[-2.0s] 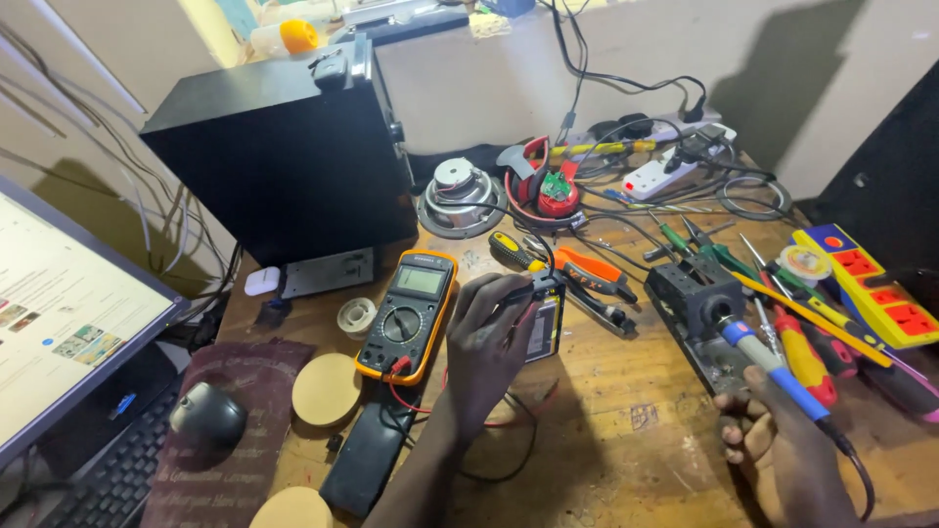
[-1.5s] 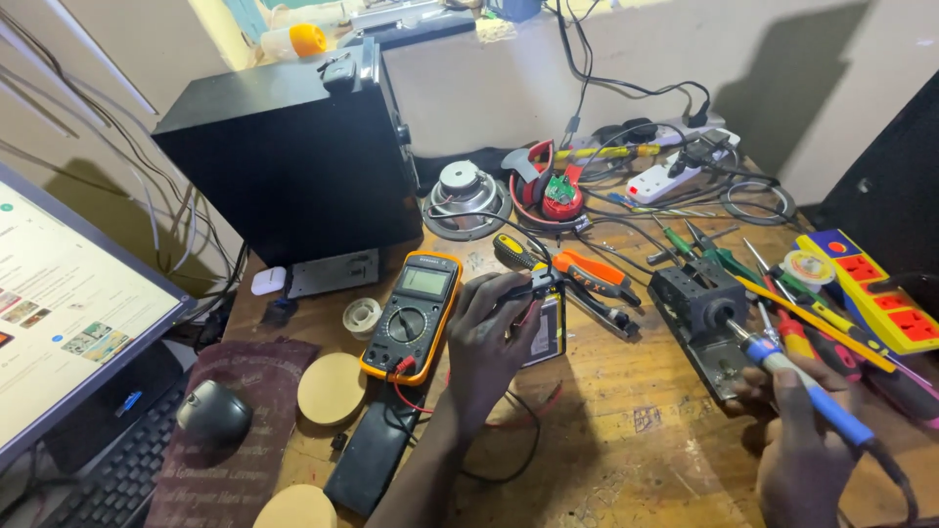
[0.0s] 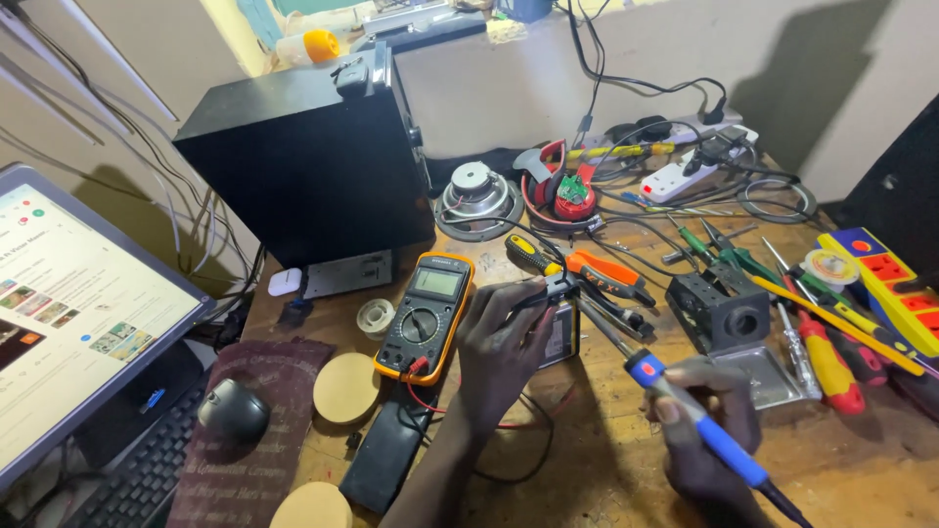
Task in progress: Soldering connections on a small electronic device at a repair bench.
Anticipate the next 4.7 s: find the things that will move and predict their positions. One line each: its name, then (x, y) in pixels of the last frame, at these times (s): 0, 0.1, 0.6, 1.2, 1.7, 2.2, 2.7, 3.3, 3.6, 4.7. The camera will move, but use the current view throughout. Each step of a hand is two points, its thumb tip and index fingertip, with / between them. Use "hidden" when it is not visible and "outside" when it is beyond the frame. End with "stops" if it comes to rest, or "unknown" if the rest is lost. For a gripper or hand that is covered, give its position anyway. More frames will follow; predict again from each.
blue-handled soldering iron: (678, 399) (666, 393) (666, 392) (669, 391) (676, 396) (672, 390) (664, 388) (679, 384) (672, 381) (673, 375)
right hand: (666, 400)/(675, 378) (654, 393)/(666, 372) (653, 399)/(661, 376) (654, 395)/(662, 376) (661, 395)/(669, 379) (657, 391)/(669, 375) (649, 385)/(655, 371) (665, 380)/(671, 370) (660, 376)/(665, 367) (662, 372)/(661, 366)

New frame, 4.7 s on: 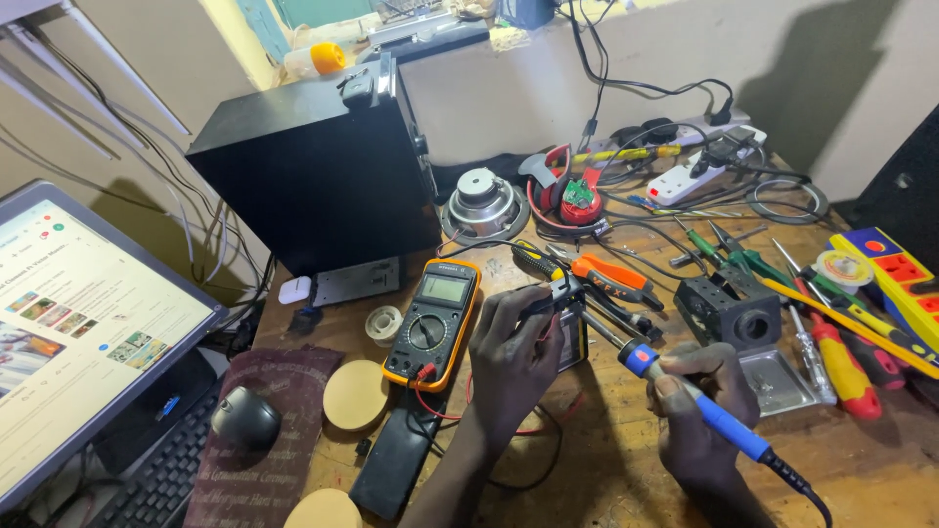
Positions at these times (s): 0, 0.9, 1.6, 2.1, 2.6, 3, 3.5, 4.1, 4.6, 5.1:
right hand: (667, 378)/(666, 372) (673, 373)/(676, 371) (673, 372)/(677, 368) (680, 369)/(682, 368) stops

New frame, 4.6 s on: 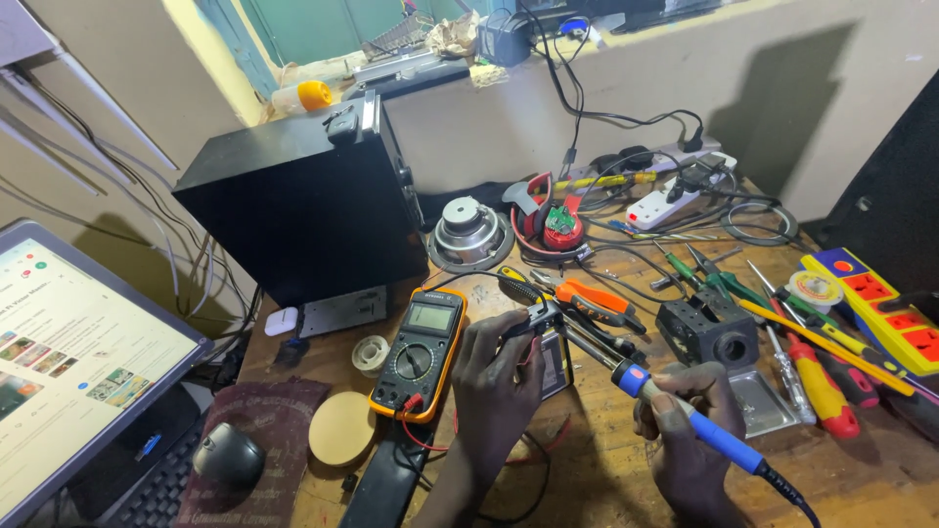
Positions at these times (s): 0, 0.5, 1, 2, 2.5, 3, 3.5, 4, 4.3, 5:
blue-handled soldering iron: (663, 400) (664, 402) (658, 401) (677, 375) (605, 328) (589, 320) stops
opened black power bank: (550, 352) (549, 352) (550, 354) (542, 354) (535, 354) (531, 359) (531, 359) (532, 356) (531, 363) (527, 381)
left hand: (532, 336)/(533, 339) (536, 335)/(535, 330) (539, 338)/(536, 333) (539, 347)/(530, 340) (532, 357)/(517, 330) (498, 359)/(493, 329) (514, 358)/(499, 332) (521, 364)/(508, 342) (526, 360)/(509, 338) (491, 342)/(504, 340)
right hand: (660, 393)/(662, 391) (659, 394)/(662, 391) (653, 394)/(656, 389) (670, 376)/(675, 354) (570, 346)/(591, 307) (552, 340)/(571, 289) (545, 351)/(572, 293) (525, 355)/(570, 299) (541, 345)/(570, 297) (546, 341)/(571, 300)

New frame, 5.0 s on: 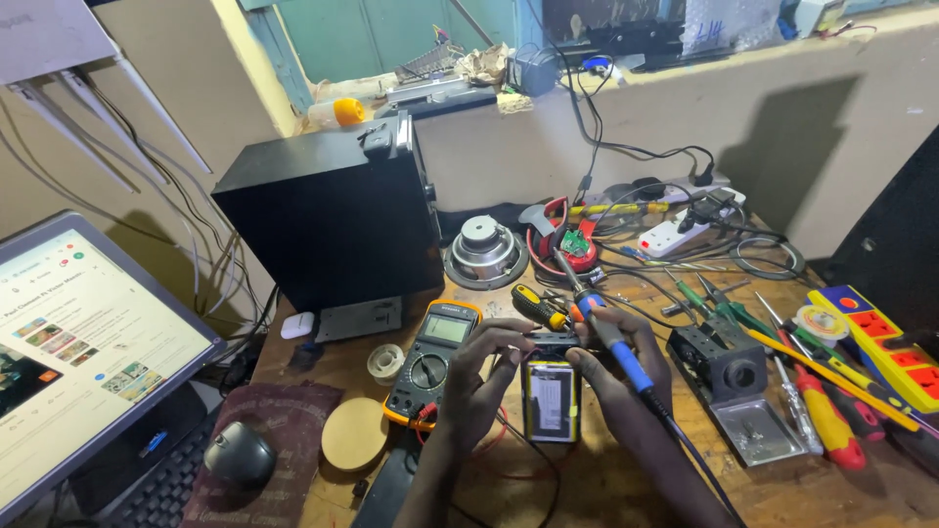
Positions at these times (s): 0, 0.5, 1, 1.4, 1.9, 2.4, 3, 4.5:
blue-handled soldering iron: (607, 331) (568, 299) (609, 309) (599, 330) (585, 342) (584, 345) (592, 343) (635, 360)
opened black power bank: (552, 390) (561, 372) (569, 386) (579, 395) (567, 395) (569, 393) stops
left hand: (519, 351)/(532, 349) (535, 360)/(541, 350) (527, 379)/(527, 384) (532, 387)/(533, 386) (528, 385)/(529, 382) (534, 380)/(525, 384) (532, 393)/(523, 382) (563, 364)/(551, 335)
right hand: (570, 354)/(595, 316) (546, 322)/(552, 281) (599, 319)/(595, 298) (587, 338)/(583, 320) (568, 356)/(566, 331) (567, 361)/(565, 333) (579, 351)/(582, 329) (607, 374)/(629, 346)

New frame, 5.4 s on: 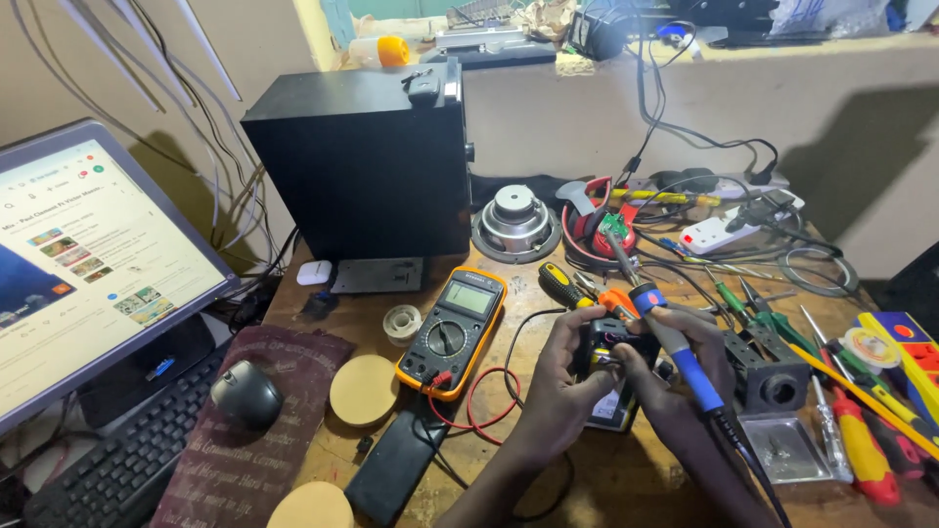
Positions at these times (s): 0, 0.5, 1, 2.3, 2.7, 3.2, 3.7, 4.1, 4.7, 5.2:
blue-handled soldering iron: (672, 337) (687, 352) (679, 337) (677, 353) (661, 364) (672, 355) (680, 356) (674, 351) (666, 347) (677, 344)
left hand: (622, 367)/(610, 315) (630, 368)/(599, 314) (626, 390)/(603, 326) (596, 354)/(582, 328) (598, 367)/(582, 337) (611, 385)/(595, 324) (621, 368)/(602, 315) (616, 375)/(608, 317) (603, 362)/(597, 312) (593, 310)/(604, 300)
right hand: (619, 349)/(661, 318) (633, 350)/(682, 331) (632, 349)/(671, 312) (630, 359)/(672, 332) (613, 367)/(649, 347) (625, 355)/(669, 332) (624, 358)/(672, 337) (623, 359)/(665, 333) (639, 360)/(668, 323) (641, 344)/(672, 327)

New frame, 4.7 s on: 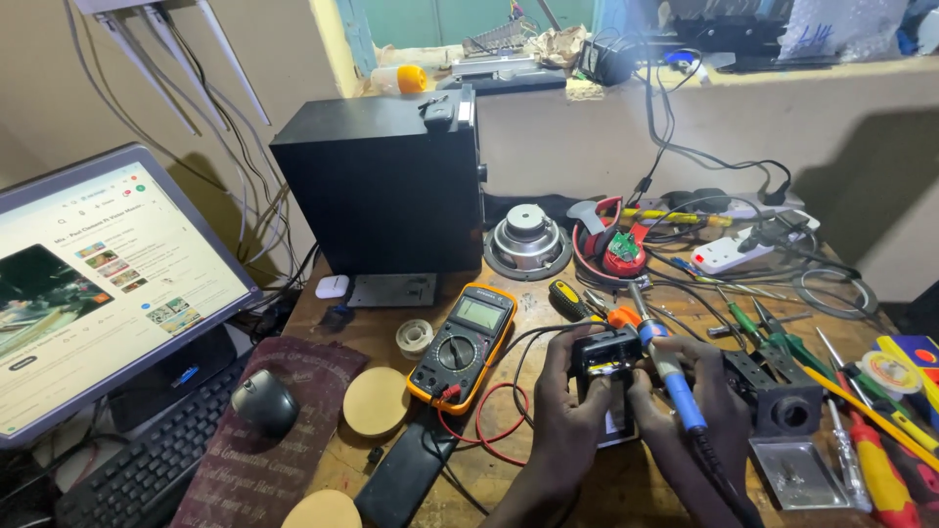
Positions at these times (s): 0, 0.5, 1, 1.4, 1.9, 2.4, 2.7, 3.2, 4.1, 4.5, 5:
blue-handled soldering iron: (668, 367) (679, 364) (657, 380) (652, 388) (669, 390) (685, 374) (684, 372) (677, 386) stops
left hand: (604, 380)/(598, 331) (594, 329)/(605, 319) (596, 332)/(602, 318) (600, 396)/(596, 345) (603, 391)/(604, 346) (589, 389)/(604, 343) (590, 388)/(601, 350) (600, 403)/(611, 353) stops
right hand: (640, 379)/(670, 344) (643, 363)/(674, 347) (621, 376)/(659, 364) (609, 389)/(654, 372) (620, 392)/(667, 375) (629, 395)/(688, 363) (624, 388)/(686, 360) (615, 396)/(674, 376) (631, 389)/(683, 380) (629, 389)/(685, 376) (621, 392)/(678, 377)

